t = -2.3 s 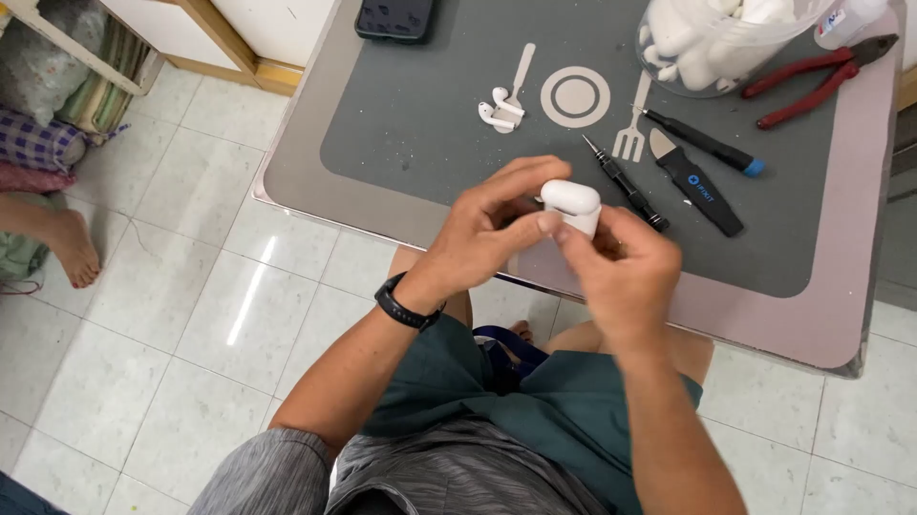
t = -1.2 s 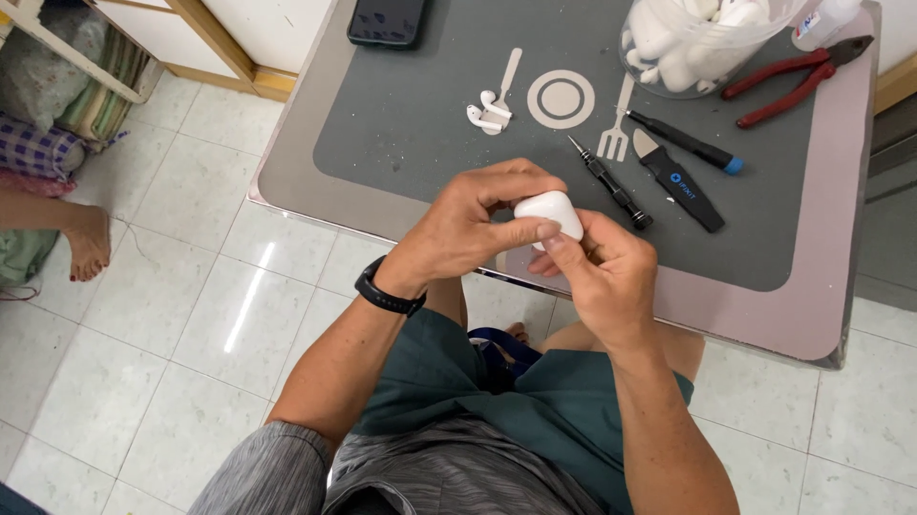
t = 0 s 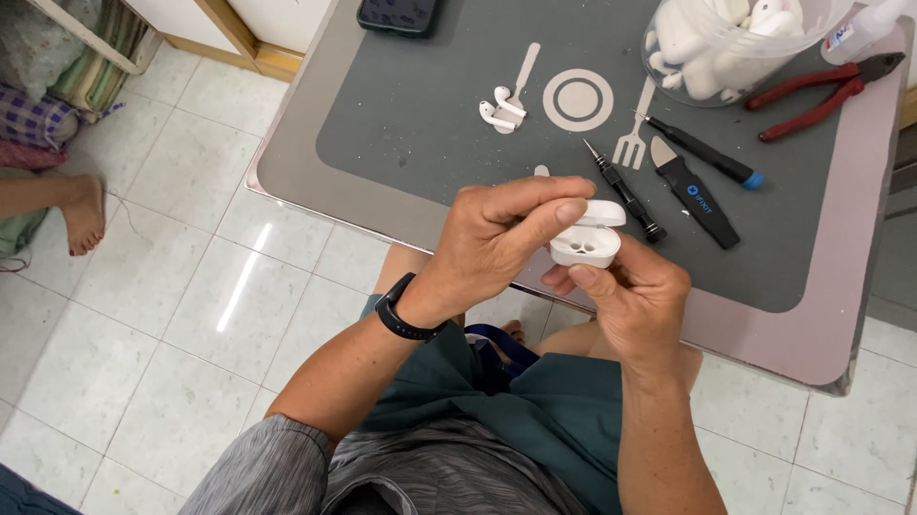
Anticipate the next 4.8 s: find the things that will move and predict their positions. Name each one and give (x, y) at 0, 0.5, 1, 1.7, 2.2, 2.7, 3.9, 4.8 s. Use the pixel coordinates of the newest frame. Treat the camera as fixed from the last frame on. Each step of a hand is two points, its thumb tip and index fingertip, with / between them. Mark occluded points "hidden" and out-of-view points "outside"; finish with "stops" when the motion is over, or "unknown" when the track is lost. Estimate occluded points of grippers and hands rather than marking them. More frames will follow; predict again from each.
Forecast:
white earbud charging case: (587, 237) (589, 210) (588, 235) (584, 266) (603, 299) (584, 248) (561, 243) (564, 241)
left hand: (572, 208)/(591, 183) (578, 222)/(574, 189) (555, 229)/(560, 191) (576, 290)/(577, 222) (597, 326)/(599, 255) (560, 252)/(570, 201) (536, 211)/(559, 204) (553, 234)/(558, 193)
right hand: (575, 266)/(576, 240) (616, 229)/(610, 188) (578, 235)/(587, 206) (593, 257)/(583, 227) (621, 283)/(598, 281) (604, 258)/(601, 215) (565, 257)/(576, 227) (566, 259)/(574, 234)

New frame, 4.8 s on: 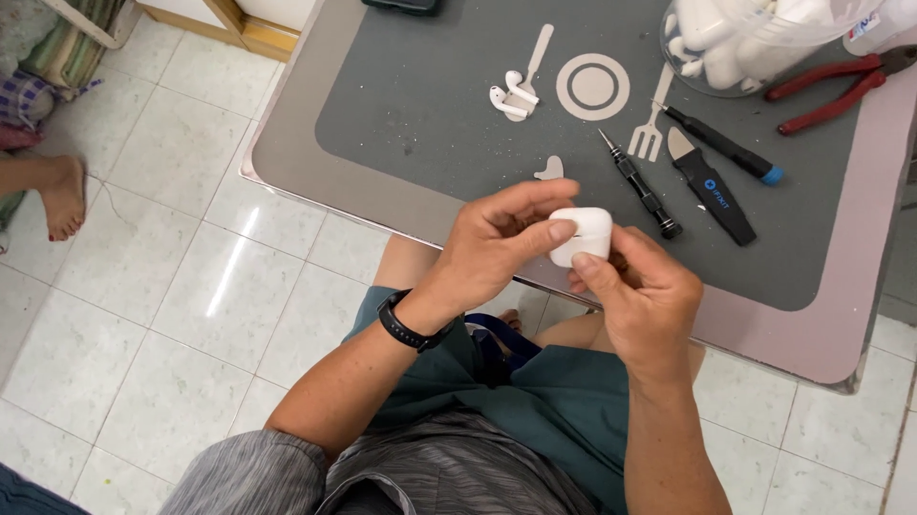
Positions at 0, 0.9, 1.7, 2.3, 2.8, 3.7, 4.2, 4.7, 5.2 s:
white earbud charging case: (580, 236) (572, 247) (560, 256) (553, 281) (549, 273) (555, 288) (537, 293) (540, 360) (488, 511)
left hand: (570, 229)/(575, 185) (550, 206)/(570, 199) (541, 214)/(553, 242) (531, 214)/(566, 247) (546, 281)/(560, 254) (512, 225)/(563, 251) (518, 249)/(540, 263) (528, 388)/(531, 309) outside/(472, 451)
right hand: (581, 254)/(590, 228) (570, 276)/(587, 239) (556, 280)/(576, 248) (557, 284)/(580, 257) (545, 278)/(568, 260) (546, 292)/(570, 263) (536, 318)/(550, 289) (561, 483)/(590, 459) outside

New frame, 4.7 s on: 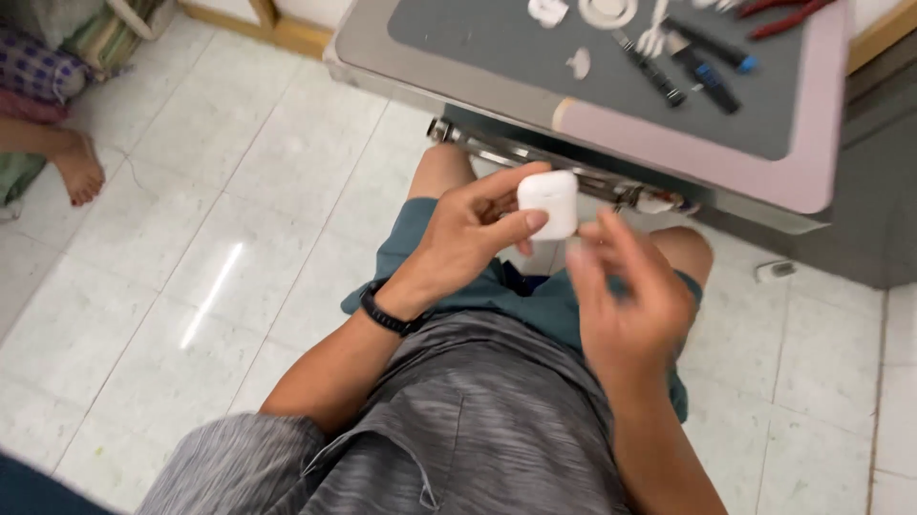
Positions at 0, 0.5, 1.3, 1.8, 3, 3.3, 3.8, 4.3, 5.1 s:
white earbud charging case: (547, 205) (520, 266) (547, 372) (538, 373) (510, 374) (520, 366) (540, 262) (522, 182) (556, 154)
left hand: (539, 224)/(540, 169) (509, 290)/(511, 215) (515, 286)/(559, 308) (522, 325)/(560, 295) (521, 322)/(540, 299) (519, 340)/(545, 335) (535, 216)/(560, 203) (520, 156)/(528, 147) (492, 85)/(491, 71)
right hand: (570, 252)/(590, 227) (681, 475)/(693, 418) (538, 392)/(521, 383) (530, 392)/(517, 379) (503, 395)/(504, 390) (513, 389)/(504, 373) (519, 273)/(535, 266) (515, 197)/(521, 199) (552, 168)/(595, 190)

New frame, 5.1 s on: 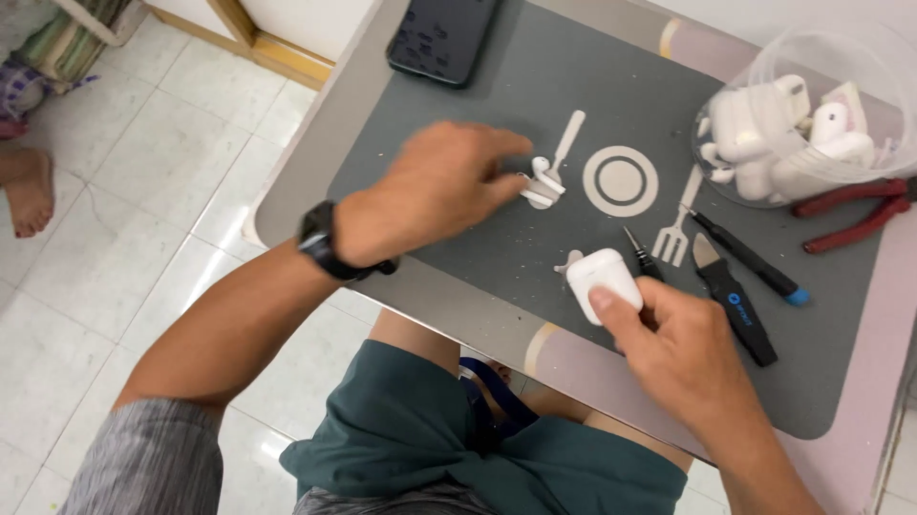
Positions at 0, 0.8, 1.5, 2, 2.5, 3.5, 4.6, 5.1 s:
white earbud charging case: (603, 285) (640, 235) stops
white earbud: (533, 193) (602, 288) (561, 269) (571, 282) (593, 296) (580, 294) stops
black-handled flat pry blade: (735, 300) (735, 300) (735, 300) (832, 318) (682, 332) (624, 338) (620, 340) (639, 343)
left hand: (523, 181)/(525, 153) (586, 295)/(610, 266) (564, 267)/(564, 278) (570, 279)/(576, 278) (575, 303)/(578, 294) (577, 272)/(560, 294) (590, 295)/(592, 295) (580, 283)/(571, 295)
right hand: (596, 299)/(653, 343) (594, 305)/(594, 293) (778, 319)/(818, 298) (828, 348)/(855, 332) (682, 362)/(680, 341) (625, 344)/(629, 323) (621, 340)/(619, 328) (636, 359)/(633, 341)

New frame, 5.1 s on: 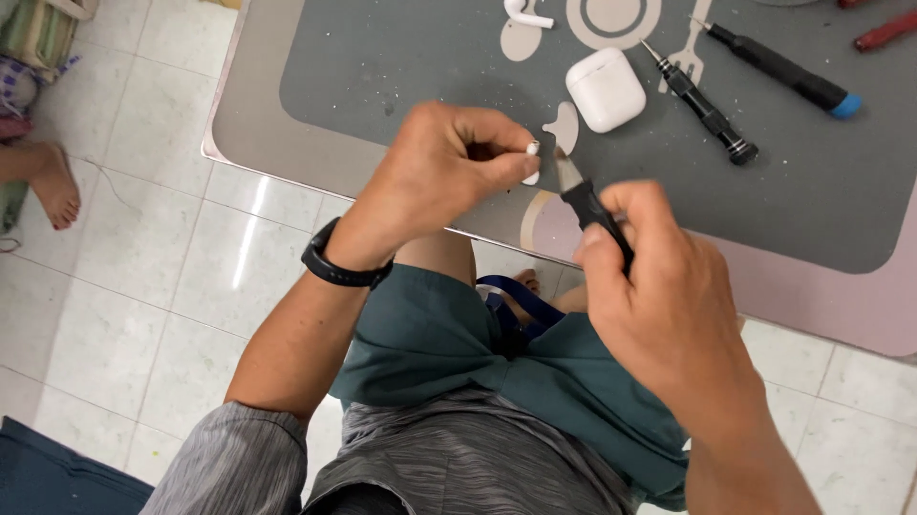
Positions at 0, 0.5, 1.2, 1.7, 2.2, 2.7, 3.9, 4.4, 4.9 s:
white earbud: (532, 163) (513, 148) (558, 120) (558, 118) (558, 122) (556, 122) (554, 125) (551, 125) (560, 122)
black-handled flat pry blade: (585, 203) (564, 185) (597, 167) (590, 164) (584, 164) (583, 163) (570, 159) (596, 156) (590, 154)
left hand: (532, 160)/(522, 175) (512, 144)/(494, 170) (552, 109)/(503, 143) (562, 102)/(515, 144) (564, 107)/(512, 144) (561, 107)/(519, 150) (556, 109)/(503, 148) (541, 114)/(548, 138) (553, 111)/(556, 136)
right hand: (605, 235)/(602, 217) (565, 197)/(576, 178) (599, 180)/(607, 184) (593, 180)/(601, 173) (589, 182)/(596, 173) (589, 182)/(597, 186) (570, 186)/(591, 197) (596, 171)/(611, 198) (592, 167)/(602, 199)

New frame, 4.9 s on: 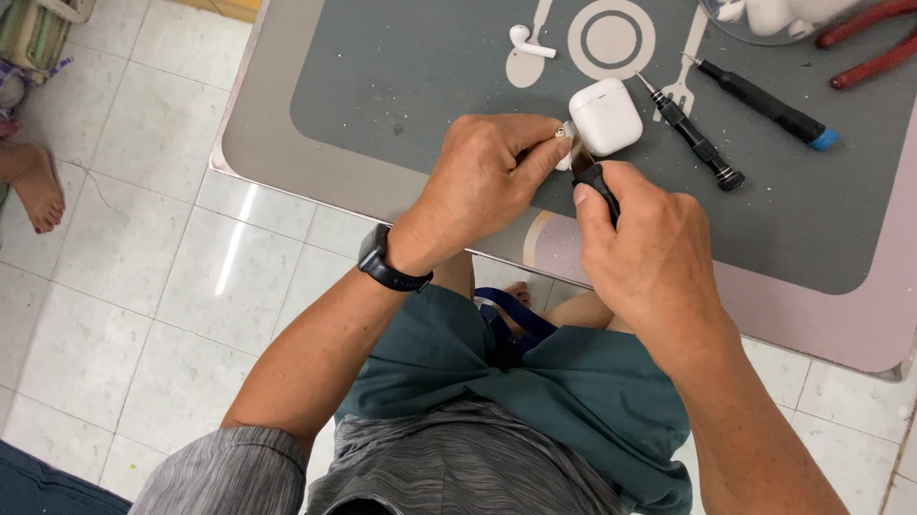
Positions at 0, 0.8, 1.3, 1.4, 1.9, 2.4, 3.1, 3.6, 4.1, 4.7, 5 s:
white earbud: (563, 146) (559, 144) (561, 141) (563, 140) (567, 140) (562, 150) (549, 166) (557, 177) (558, 174) (565, 175) (566, 180)
black-handled flat pry blade: (590, 176) (580, 172) (574, 172) (575, 172) (571, 168) (593, 178) (729, 219) stops
left hand: (557, 135)/(559, 159) (557, 128)/(542, 170) (557, 129)/(547, 167) (560, 128)/(526, 167) (564, 142)/(531, 176) (557, 131)/(518, 167) (536, 161)/(534, 190) (541, 177)/(550, 176) (543, 170)/(553, 174) (549, 174)/(557, 176) (548, 181)/(555, 183)
right hand: (592, 188)/(600, 218) (577, 185)/(599, 206) (574, 194)/(593, 204) (573, 194)/(595, 195) (575, 191)/(592, 195) (593, 189)/(624, 217) (628, 197)/(669, 172) (583, 187)/(574, 159) (586, 190)/(582, 161) (591, 190)/(597, 158) (565, 206)/(586, 157)

